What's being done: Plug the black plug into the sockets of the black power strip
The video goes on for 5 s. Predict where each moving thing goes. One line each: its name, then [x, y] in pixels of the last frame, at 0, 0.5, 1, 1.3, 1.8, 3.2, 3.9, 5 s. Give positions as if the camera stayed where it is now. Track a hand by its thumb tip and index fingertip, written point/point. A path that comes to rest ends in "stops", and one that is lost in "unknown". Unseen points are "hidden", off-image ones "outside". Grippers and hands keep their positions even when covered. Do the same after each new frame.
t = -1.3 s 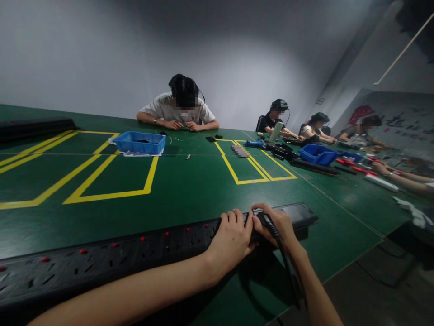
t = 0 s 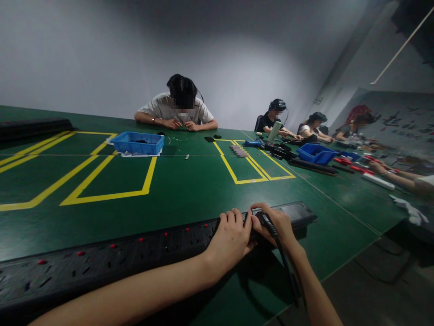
black plug with cord: [262, 218] [262, 219] [262, 219] [262, 218] [262, 219] [276, 215] [259, 217] [248, 223]
long black power strip: [166, 248] [166, 249] [166, 249] [167, 248] [166, 248] [166, 250] [148, 253] [163, 248]
left hand: [255, 240]/[249, 212] [254, 239]/[249, 213] [254, 240]/[249, 213] [255, 239]/[250, 212] [255, 240]/[249, 212] [254, 240]/[251, 210] [243, 244]/[235, 207] [241, 243]/[240, 211]
right hand: [253, 216]/[252, 209] [253, 217]/[252, 209] [253, 217]/[252, 209] [254, 217]/[252, 210] [253, 217]/[252, 209] [269, 208]/[261, 202] [249, 211]/[254, 218] [242, 228]/[243, 217]

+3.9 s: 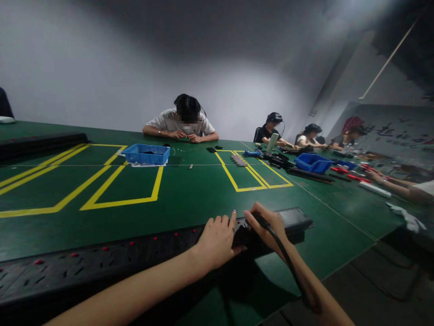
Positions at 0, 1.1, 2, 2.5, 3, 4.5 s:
black plug with cord: [258, 217] [248, 224] stops
long black power strip: [160, 251] [173, 246] [173, 246] [173, 246] [173, 248] hidden
right hand: [249, 212]/[253, 218] [243, 229]/[244, 219] stops

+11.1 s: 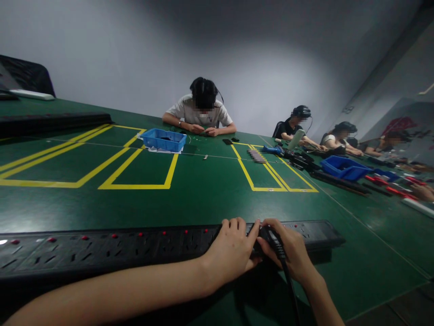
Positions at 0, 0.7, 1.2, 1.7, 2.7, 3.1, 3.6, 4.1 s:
black plug with cord: [267, 234] [268, 234] [268, 232] [266, 232] [267, 233] [267, 232] [266, 235] [296, 231]
long black power strip: [181, 245] [181, 245] [181, 245] [180, 245] [181, 245] [181, 245] [181, 244] [189, 238]
left hand: [261, 254]/[260, 218] [261, 254]/[260, 219] [261, 255]/[260, 218] [261, 254]/[260, 218] [260, 254]/[259, 218] [261, 255]/[260, 218] [267, 256]/[257, 217] [294, 254]/[282, 217]
right hand: [261, 238]/[262, 227] [261, 238]/[262, 226] [262, 237]/[262, 226] [261, 237]/[262, 226] [260, 237]/[262, 226] [261, 237]/[262, 227] [264, 238]/[261, 230] [296, 232]/[293, 227]

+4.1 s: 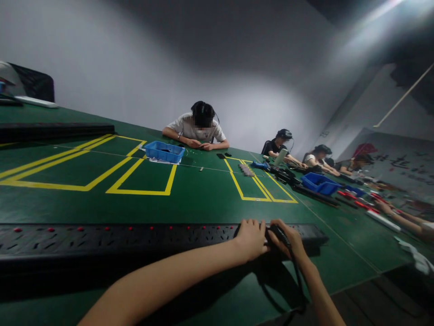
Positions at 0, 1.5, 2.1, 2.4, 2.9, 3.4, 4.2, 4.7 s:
black plug with cord: [275, 230] [265, 230] stops
long black power strip: [187, 239] [199, 241] stops
left hand: [273, 249]/[265, 220] [256, 249]/[258, 223] [255, 248]/[257, 223] [255, 249]/[257, 223] [255, 248]/[256, 222] [256, 248]/[256, 223] [255, 249]/[258, 220] [254, 248]/[261, 219]
right hand: [275, 230]/[273, 228] [261, 229]/[262, 229] [259, 234]/[261, 227] [260, 233]/[262, 227] [260, 232]/[262, 227] [260, 232]/[260, 224] [260, 232]/[259, 223] [261, 232]/[257, 220]

